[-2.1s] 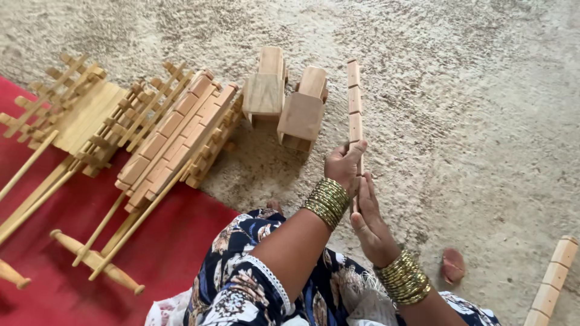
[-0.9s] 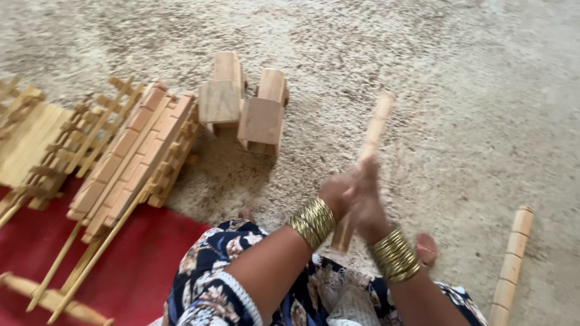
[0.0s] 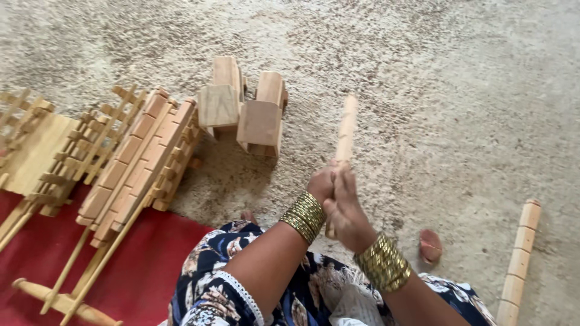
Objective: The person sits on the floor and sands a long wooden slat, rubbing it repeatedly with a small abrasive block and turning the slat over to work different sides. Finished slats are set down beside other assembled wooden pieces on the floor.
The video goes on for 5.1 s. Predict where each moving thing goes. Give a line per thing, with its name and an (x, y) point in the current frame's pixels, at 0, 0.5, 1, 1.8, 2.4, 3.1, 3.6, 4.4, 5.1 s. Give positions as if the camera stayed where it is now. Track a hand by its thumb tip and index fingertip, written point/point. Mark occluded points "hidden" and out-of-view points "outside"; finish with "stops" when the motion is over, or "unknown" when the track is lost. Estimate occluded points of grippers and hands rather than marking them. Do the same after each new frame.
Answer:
long notched wooden slat: (342, 161) (361, 167) (324, 149) (335, 156) (341, 161) (343, 156) (353, 166) (340, 158) (335, 156)
small piece of sandpaper: hidden hidden (322, 193) (333, 184) (349, 181) (349, 181) (349, 181) (333, 195) (334, 205)
left hand: (340, 169)/(339, 171) (347, 173)/(355, 187) (316, 149)/(332, 161) (327, 157)/(343, 160) (343, 164)/(350, 170) (340, 153)/(348, 157) (348, 162)/(359, 170) (332, 156)/(345, 161) (328, 159)/(341, 162)
right hand: (328, 198)/(340, 168) (357, 184)/(372, 164) (325, 214)/(324, 196) (343, 195)/(336, 185) (354, 181)/(348, 179) (358, 185)/(351, 178) (353, 177)/(353, 166) (339, 193)/(331, 186) (335, 198)/(328, 195)

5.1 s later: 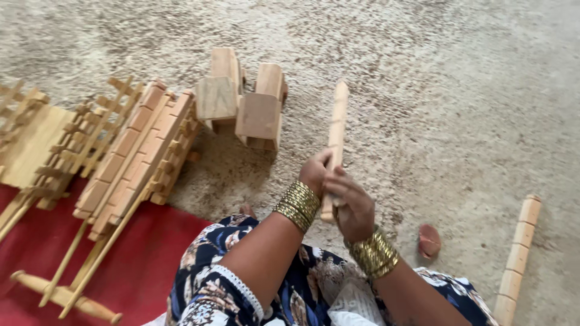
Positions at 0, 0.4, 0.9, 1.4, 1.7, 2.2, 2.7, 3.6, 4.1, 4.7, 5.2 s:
long notched wooden slat: (335, 149) (366, 176) (320, 143) (336, 148) (336, 152) (331, 150) (372, 180) (364, 172) (357, 165) (365, 162) (334, 160)
small piece of sandpaper: (333, 199) (370, 169) (335, 196) (338, 197) (339, 198) (361, 181) (379, 165) (369, 171) (356, 179) hidden hidden
left hand: (328, 153)/(341, 155) (357, 177)/(365, 188) (311, 142)/(326, 153) (326, 153)/(337, 157) (329, 148)/(342, 155) (323, 144)/(337, 153) (365, 176)/(371, 188) (358, 174)/(366, 179) (360, 172)/(357, 166) (383, 188)/(377, 167) (331, 151)/(339, 163)
right hand: (335, 192)/(328, 189) (376, 170)/(367, 161) (338, 195)/(327, 191) (342, 184)/(333, 178) (337, 190)/(332, 183) (330, 197)/(321, 194) (382, 164)/(378, 157) (366, 164)/(363, 159) (350, 172)/(350, 165) (381, 170)/(385, 156) (375, 181)/(373, 166)

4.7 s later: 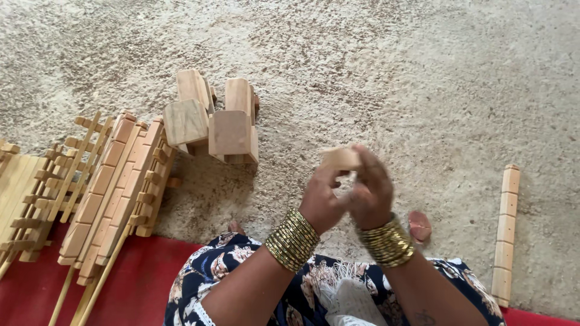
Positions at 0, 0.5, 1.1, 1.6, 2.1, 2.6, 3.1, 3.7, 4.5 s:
long notched wooden slat: (341, 159) (312, 161) (312, 158) (311, 162) (305, 158) (311, 164) (311, 166) (317, 167) (328, 171)
left hand: (359, 183)/(353, 162) (308, 153)/(318, 164) (310, 154)/(316, 154) (312, 167)/(317, 155) (267, 140)/(265, 140) (256, 146)/(266, 150) (267, 147)/(270, 143) (271, 142)/(278, 147) (293, 149)/(303, 157)
right hand: (357, 164)/(359, 150) (359, 174)/(355, 160) (349, 167)/(339, 154) (327, 171)/(319, 157) (369, 172)/(369, 157) (331, 175)/(319, 155) (360, 180)/(352, 162) (374, 183)/(369, 167) (361, 179)/(357, 161)

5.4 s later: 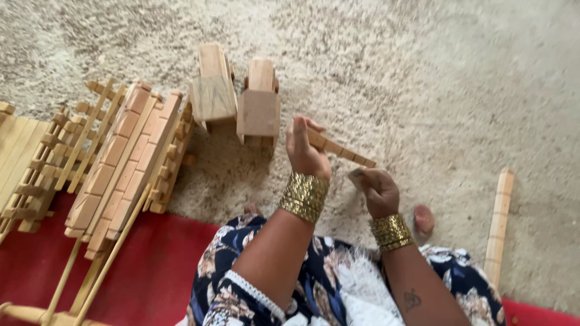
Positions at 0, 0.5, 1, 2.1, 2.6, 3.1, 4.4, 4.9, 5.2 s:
long notched wooden slat: (335, 149) (346, 153) (345, 152) (350, 155) (341, 158) (332, 153) (352, 176) (343, 179) (336, 174)
left hand: (299, 120)/(305, 125) (316, 131)/(325, 130) (312, 128)/(320, 127) (322, 139)/(328, 134) (301, 136)/(318, 146) (273, 137)/(308, 132) (294, 155)/(329, 172) (282, 155)/(325, 175) (258, 179)/(308, 167)
right hand: (359, 176)/(359, 171) (356, 161)/(366, 163) (350, 183)/(359, 184) (374, 177)/(375, 157) (357, 165)/(347, 151) (374, 169)/(375, 150) (367, 172)/(360, 154) (367, 173)/(360, 155) (356, 184)/(345, 164)

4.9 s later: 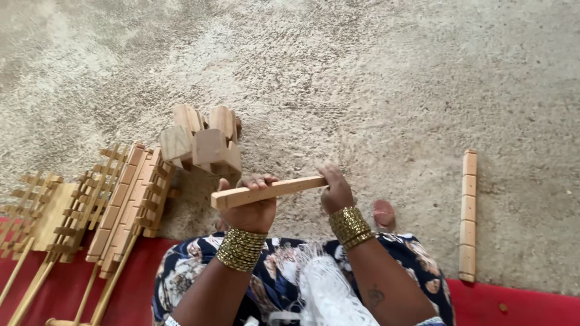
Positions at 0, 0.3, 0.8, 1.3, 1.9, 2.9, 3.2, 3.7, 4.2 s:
long notched wooden slat: (274, 189) (263, 185) (271, 183) (271, 181) (272, 186) (272, 186) (276, 182) (273, 182) (285, 185)
left hand: (220, 178)/(250, 187) (197, 199)/(238, 184) (229, 186)/(254, 178) (237, 185)/(262, 167) (264, 177)/(276, 180) (288, 188)/(290, 178) (284, 177)/(286, 167) (291, 184)/(296, 179) (283, 174)/(296, 175)
right hand: (331, 184)/(321, 168) (321, 196)/(305, 179) (303, 194)/(288, 178) (309, 186)/(300, 173) (305, 193)/(293, 178) (310, 181)/(302, 172) (319, 189)/(314, 177) (296, 199)/(295, 175) (290, 193)/(290, 174)

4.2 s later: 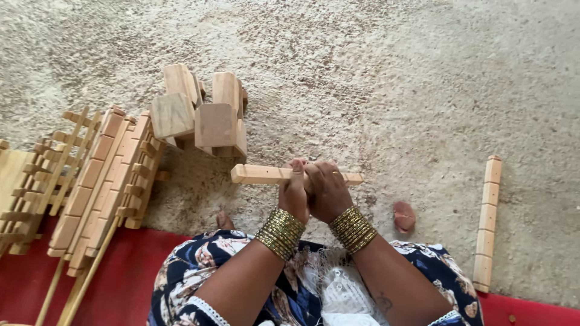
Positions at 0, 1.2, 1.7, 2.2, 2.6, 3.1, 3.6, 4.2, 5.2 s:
long notched wooden slat: (295, 176) (286, 169) (310, 174) (311, 172) (300, 168) (298, 166) (308, 170) (247, 160) (300, 136)
small piece of sandpaper: (309, 172) (352, 162) (335, 164) (318, 166) (362, 153) hidden hidden (319, 166) (334, 149)
left hand: (296, 163)/(308, 165) (282, 156)/(289, 149) (309, 164)/(323, 172) (314, 173)/(311, 162) (299, 175)/(297, 160) (289, 166)/(290, 158) (300, 175)/(301, 161) (295, 160)/(301, 160) (292, 148)/(303, 152)
right hand: (301, 185)/(305, 165) (348, 155)/(349, 154) (331, 162)/(333, 164) (314, 168)/(321, 157) (366, 153)/(362, 140) (356, 150)/(351, 147) (321, 164)/(323, 164) (319, 161)/(324, 160) (338, 145)/(342, 131)

